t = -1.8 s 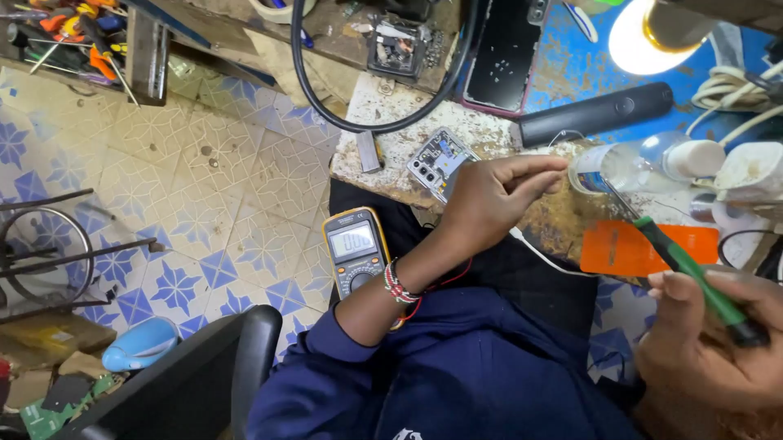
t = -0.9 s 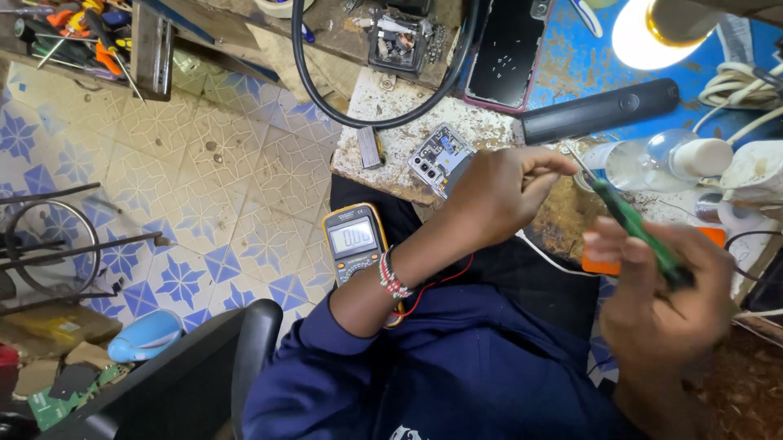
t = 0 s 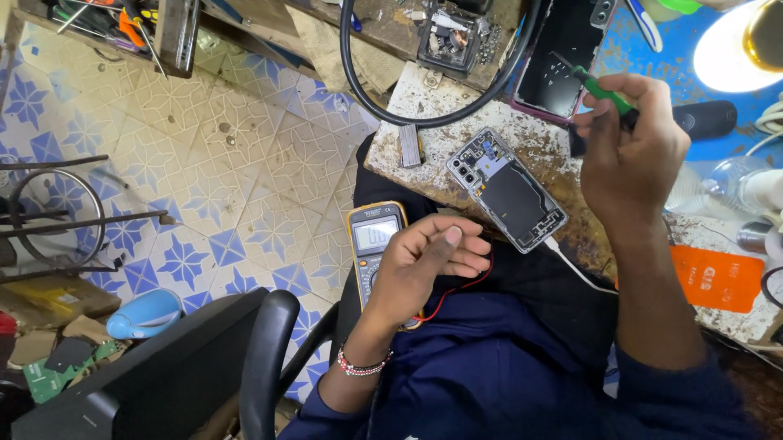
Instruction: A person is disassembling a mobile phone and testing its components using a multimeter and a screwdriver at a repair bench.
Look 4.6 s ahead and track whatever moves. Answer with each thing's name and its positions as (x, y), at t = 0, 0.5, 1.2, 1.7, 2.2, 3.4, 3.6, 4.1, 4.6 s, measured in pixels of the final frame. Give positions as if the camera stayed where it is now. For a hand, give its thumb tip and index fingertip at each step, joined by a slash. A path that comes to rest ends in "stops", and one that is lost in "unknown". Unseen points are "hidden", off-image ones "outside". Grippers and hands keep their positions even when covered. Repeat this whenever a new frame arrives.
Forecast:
green and black precision screwdriver: (597, 90) (574, 263) (583, 307) (595, 306) (607, 312) (616, 323) (605, 312) (619, 241) (591, 242)
left hand: (457, 231)/(478, 232) (471, 216)/(508, 215) (503, 262)/(518, 258) (514, 264)/(527, 259) (521, 282)/(534, 271) (527, 300)/(541, 287) (535, 304)/(547, 281) (538, 273)/(549, 272) (524, 251)/(541, 259)
right hand: (609, 96)/(605, 86) (584, 276)/(608, 270) (595, 320)/(610, 308) (606, 317)/(618, 303) (623, 316)/(632, 308) (636, 328)/(642, 319) (624, 313)/(632, 310) (637, 258)/(632, 243) (607, 265)/(605, 240)

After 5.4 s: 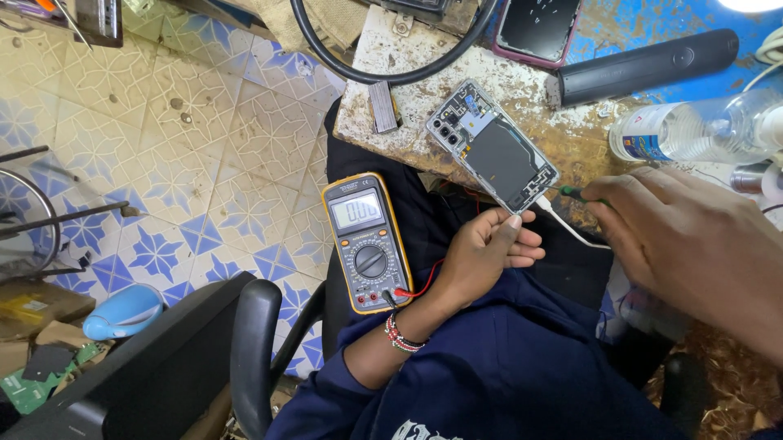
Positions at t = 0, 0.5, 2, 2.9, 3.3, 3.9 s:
green and black precision screwdriver: (579, 194) (579, 200) (575, 199) (580, 197) (642, 137) (600, 30)
left hand: (517, 217)/(535, 218) (520, 226)/(537, 224) (517, 214)/(534, 216) (523, 216)/(537, 220) (526, 216)/(530, 224) (517, 244)/(540, 248)
right hand: (591, 221)/(591, 196) (580, 226)/(590, 195) (582, 231)/(587, 193) (577, 218)/(593, 192) (653, 159)/(635, 130) (611, 58)/(612, 17)

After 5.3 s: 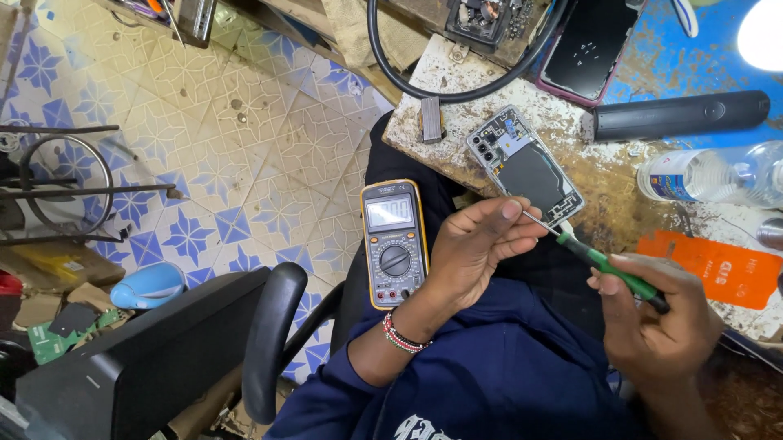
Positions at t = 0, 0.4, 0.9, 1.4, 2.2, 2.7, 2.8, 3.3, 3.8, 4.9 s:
green and black precision screwdriver: (595, 257) (588, 254) (639, 230) (640, 212) (627, 208) (621, 201) (620, 204) (625, 208) (614, 206) (646, 92)
left hand: (512, 208)/(527, 207) (513, 209)/(528, 208) (552, 262)/(564, 256) (522, 239)/(549, 252) (521, 237)/(544, 245) (526, 236)/(543, 243) (526, 235)/(543, 243) (532, 234)/(546, 244) (532, 235)/(544, 244) (522, 237)/(536, 242)
right hand: (607, 273)/(623, 260) (602, 267)/(611, 255) (653, 244)/(656, 228) (650, 226)/(654, 207) (635, 216)/(647, 206) (614, 219)/(644, 193) (623, 223)/(646, 199) (639, 232)/(645, 199) (629, 230)/(631, 213) (659, 111)/(649, 89)

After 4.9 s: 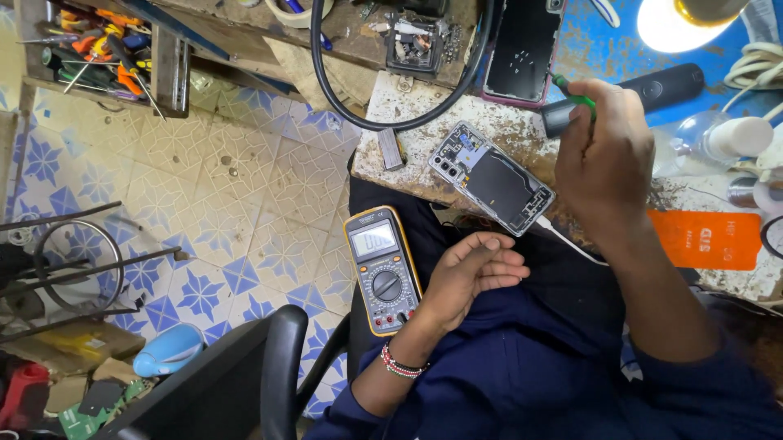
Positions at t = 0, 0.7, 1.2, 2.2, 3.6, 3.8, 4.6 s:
green and black precision screwdriver: (571, 92) (540, 208) (540, 230) (542, 234) (544, 237) (541, 235) (542, 226)
left hand: (496, 243)/(512, 245) (450, 202)/(495, 194) (451, 209)/(477, 205) (475, 216)/(485, 206) (500, 234)/(516, 233) (501, 232)/(517, 232) (511, 238)/(521, 233)
right hand: (586, 107)/(574, 88) (554, 222)/(573, 201) (556, 241)/(574, 228) (566, 242)/(571, 232) (537, 262)/(588, 251) (552, 268)/(558, 233) (541, 249)/(595, 250)

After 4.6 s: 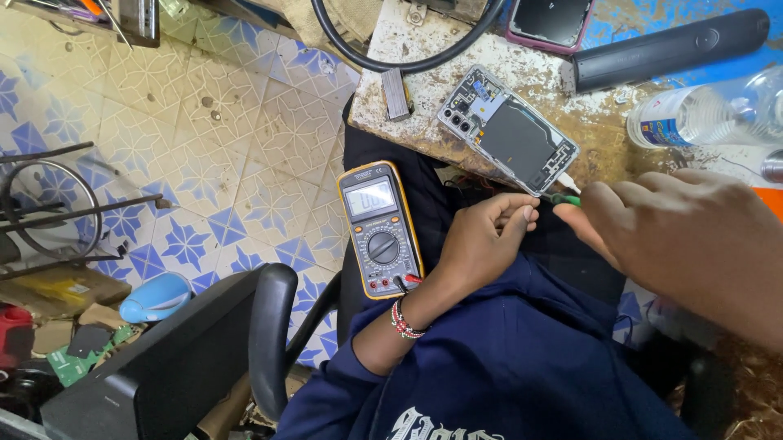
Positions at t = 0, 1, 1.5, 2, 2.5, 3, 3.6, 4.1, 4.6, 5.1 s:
green and black precision screwdriver: (566, 199) (567, 197) (562, 193) (627, 105) (602, 35) (593, 44) (562, 179) (561, 195) (547, 210) (589, 201)
left hand: (527, 210)/(538, 204) (537, 216)/(546, 196) (536, 217)/(546, 197) (539, 217)/(547, 200) (522, 221)/(531, 206) (514, 216)/(527, 204) (452, 164)/(490, 159) (464, 169)/(486, 162) (458, 172)/(468, 172) (513, 202)/(517, 183)
right hand: (562, 225)/(625, 229) (578, 216)/(606, 200) (566, 202)/(616, 198) (647, 109)/(646, 96) (622, 48)/(612, 33) (613, 53)/(605, 44) (582, 188)/(600, 173) (579, 205)/(601, 199) (565, 224)/(585, 212) (606, 207)/(620, 198)

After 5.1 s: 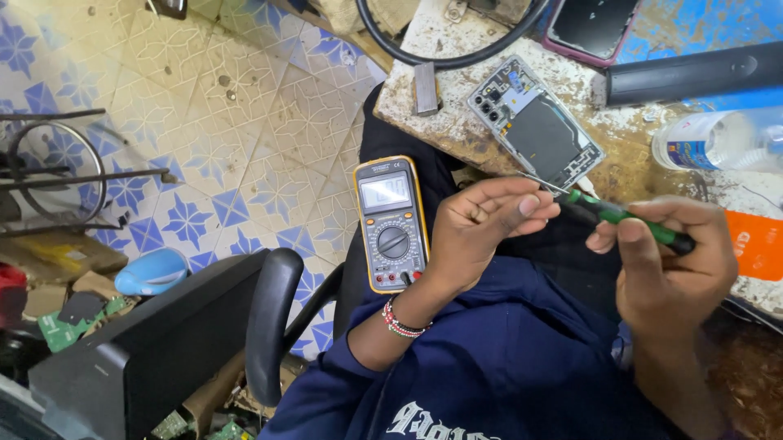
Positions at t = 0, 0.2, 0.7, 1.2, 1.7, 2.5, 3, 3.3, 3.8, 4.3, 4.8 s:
green and black precision screwdriver: (608, 211) (650, 200) (632, 185) (618, 185) (603, 178) (602, 178) (606, 183) (607, 180) (634, 163) (657, 47) (650, 43)
left hand: (532, 206)/(537, 187) (543, 227)/(556, 222) (528, 224)/(547, 224) (521, 217)/(541, 221) (523, 220)/(543, 223) (558, 256)/(558, 175) (563, 254)/(560, 179) (565, 253)/(563, 179) (566, 256)/(562, 178) (558, 248)/(548, 171) (558, 246)/(549, 177)
right hand: (626, 219)/(640, 211) (660, 203)/(685, 199) (631, 203)/(645, 180) (608, 202)/(630, 181) (604, 188)/(654, 179) (602, 186)/(658, 201) (609, 202)/(624, 183) (613, 203)/(615, 173) (622, 185)/(657, 160) (667, 67)/(662, 47) (662, 63)/(653, 44)

